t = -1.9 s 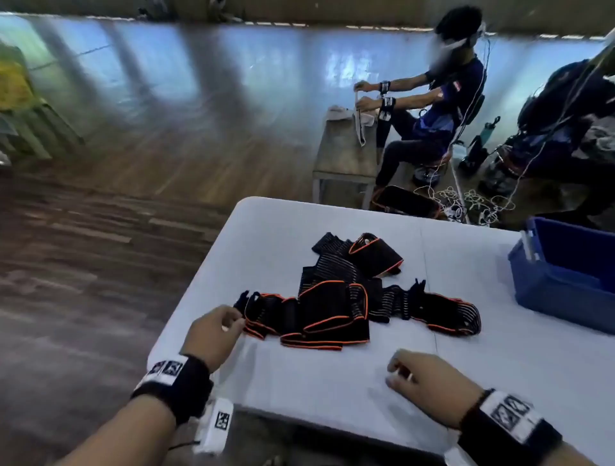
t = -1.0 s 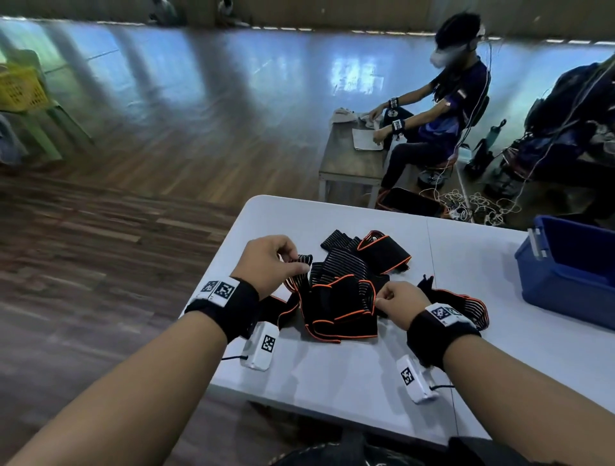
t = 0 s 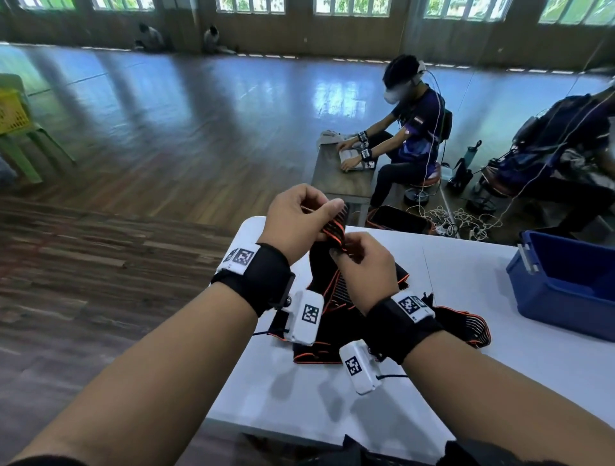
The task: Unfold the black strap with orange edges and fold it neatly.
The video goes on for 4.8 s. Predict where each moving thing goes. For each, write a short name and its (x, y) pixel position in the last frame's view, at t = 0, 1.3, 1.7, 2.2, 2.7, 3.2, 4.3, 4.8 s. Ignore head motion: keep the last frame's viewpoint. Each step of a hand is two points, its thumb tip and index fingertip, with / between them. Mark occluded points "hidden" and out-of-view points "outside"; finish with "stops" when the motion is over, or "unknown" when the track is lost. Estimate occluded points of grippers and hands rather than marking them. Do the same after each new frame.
black strap with orange edges: (325, 264) (504, 257) (606, 291) outside outside outside outside (549, 304)
left hand: (338, 202)/(323, 210) (492, 219)/(507, 182) (604, 226)/(578, 197) outside outside (608, 204)/outside (610, 249)/outside (529, 242)/(536, 215)
right hand: (335, 249)/(338, 240) (520, 237)/(541, 222) outside outside outside outside outside (552, 379)/(546, 338)

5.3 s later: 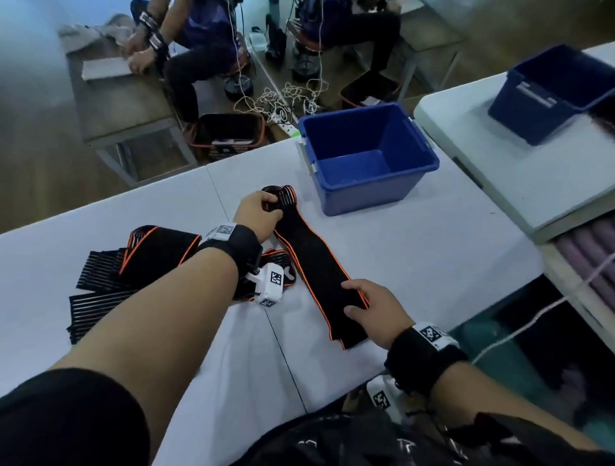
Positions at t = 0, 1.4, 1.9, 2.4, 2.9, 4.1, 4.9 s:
black strap with orange edges: (315, 266) (283, 257) (282, 257) (287, 258) (288, 258) (286, 252) (285, 249)
left hand: (280, 214)/(277, 203) (273, 243)/(266, 218) (288, 296)/(286, 291) (279, 326)/(288, 302) (316, 343)/(302, 317) (303, 302)/(293, 292) (309, 319)/(299, 303)
right hand: (348, 307)/(340, 285) (317, 303)/(316, 287) (324, 289)/(321, 283) (339, 296)/(321, 284) (344, 328)/(321, 305) (320, 291)/(317, 286) (326, 311)/(315, 294)

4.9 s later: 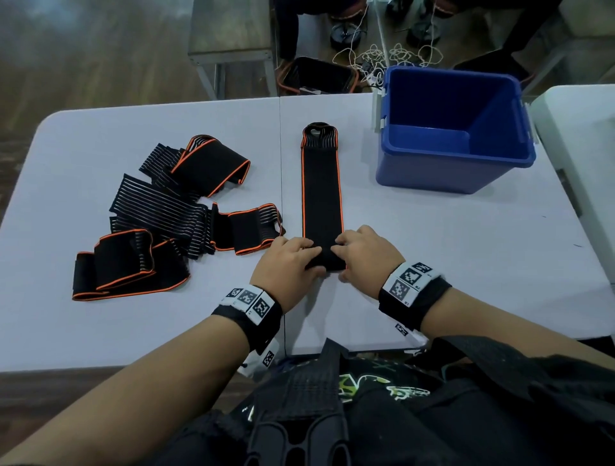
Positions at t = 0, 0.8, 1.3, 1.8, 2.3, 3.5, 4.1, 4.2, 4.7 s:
black strap with orange edges: (322, 198) (323, 200) (321, 205) (321, 204) (330, 211) (334, 217) (333, 219) stops
left hand: (320, 272)/(317, 254) (314, 243)/(298, 238) (314, 247)/(310, 241) (322, 271)/(309, 234) (316, 239)/(307, 254) (318, 265)/(317, 229) (320, 225)/(309, 249) (319, 223)/(309, 249) (320, 223)/(305, 231)
right hand: (339, 272)/(335, 253) (338, 240)/(348, 253) (335, 243)/(340, 242) (332, 258)/(337, 235) (336, 232)/(350, 254) (343, 263)/(347, 232) (348, 224)/(357, 250) (348, 224)/(357, 251) (347, 222)/(361, 243)

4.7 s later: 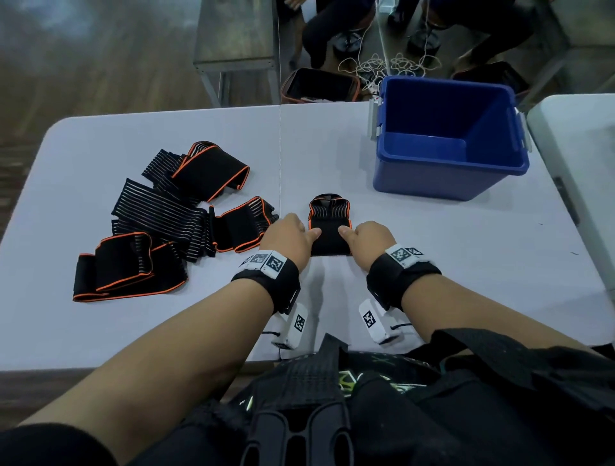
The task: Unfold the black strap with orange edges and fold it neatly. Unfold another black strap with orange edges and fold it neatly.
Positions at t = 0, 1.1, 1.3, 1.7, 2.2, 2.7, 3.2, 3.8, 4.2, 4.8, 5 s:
black strap with orange edges: (330, 226) (490, 243) (486, 239) (477, 243) stops
black strap with orange edges: (242, 226) (242, 226) (242, 226) (242, 226) (242, 226) (243, 217) (209, 180) (258, 112) (287, 97) (338, 148) (347, 156)
black strap with orange edges: (128, 268) (128, 268) (128, 268) (128, 268) (117, 266) (157, 267) (94, 245) (78, 155) hidden hidden hidden
left hand: (316, 227)/(301, 235) (443, 245)/(438, 236) (410, 241)/(406, 234) (273, 249)/(268, 239) (150, 272)/(148, 269) (129, 231)/(131, 234) (24, 104)/(22, 99) (152, 3)/outside outside outside (320, 10)/outside
right hand: (343, 226)/(356, 247) (502, 249)/(507, 235) (462, 238)/(465, 222) (334, 241)/(334, 227) (267, 223)/(271, 230) (260, 185)/(259, 171) (198, 105)/(176, 98) outside outside outside (392, 12)/outside

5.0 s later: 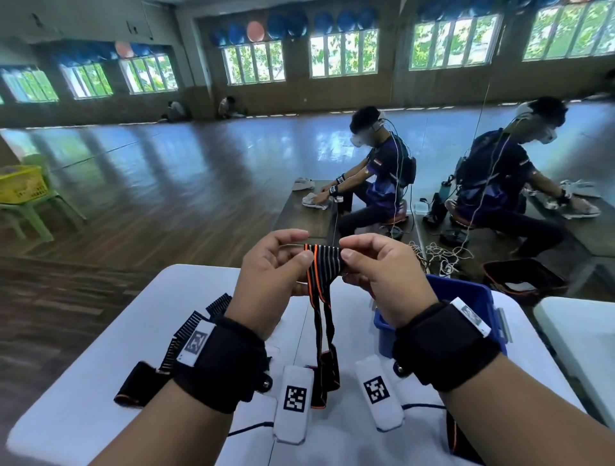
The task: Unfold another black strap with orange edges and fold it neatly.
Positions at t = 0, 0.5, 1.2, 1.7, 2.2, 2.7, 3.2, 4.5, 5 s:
black strap with orange edges: (323, 317) (321, 323) (278, 326) (292, 329) (293, 328) (308, 365) (315, 397) (309, 381) (306, 379)
left hand: (305, 254)/(308, 239) (311, 268)/(310, 239) (265, 254)/(271, 236) (275, 285)/(268, 270) (284, 291)/(289, 265) (298, 305)/(307, 286) (309, 343)/(316, 329) (255, 439)/(279, 434) (271, 465)/(283, 437)
right hand: (344, 255)/(340, 247) (326, 259)/(324, 256) (279, 288)/(285, 282) (314, 282)/(307, 278) (305, 297)/(296, 295) (311, 441)/(299, 406) (317, 453)/(322, 435) outside/(328, 440) outside/(309, 444)

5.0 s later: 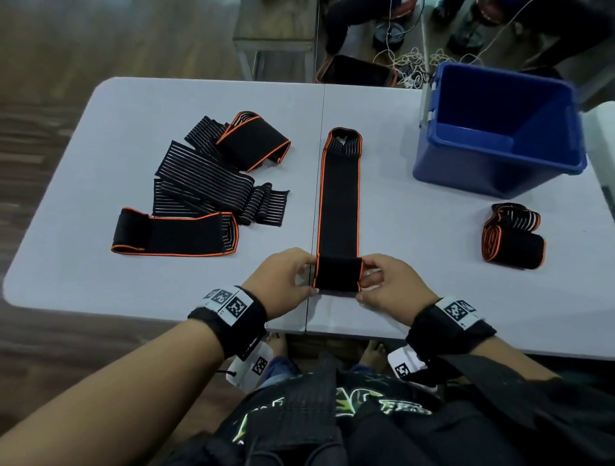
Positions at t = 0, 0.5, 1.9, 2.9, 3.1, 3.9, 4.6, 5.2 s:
black strap with orange edges: (339, 211) (340, 206) (340, 206) (342, 196) (336, 202) (333, 200) (338, 194) (337, 208)
left hand: (317, 291)/(324, 266) (323, 276)/(324, 261) (317, 280)/(321, 272) (322, 235)/(318, 243) (320, 238)/(311, 251) (316, 240)/(325, 225) (319, 231)/(317, 238) (320, 230)/(309, 249)
right hand: (362, 298)/(352, 269) (346, 277)/(352, 246) (355, 285)/(349, 266) (355, 243)/(358, 251) (355, 243)/(365, 253) (356, 239)/(355, 235) (348, 235)/(352, 236) (348, 225)/(365, 233)

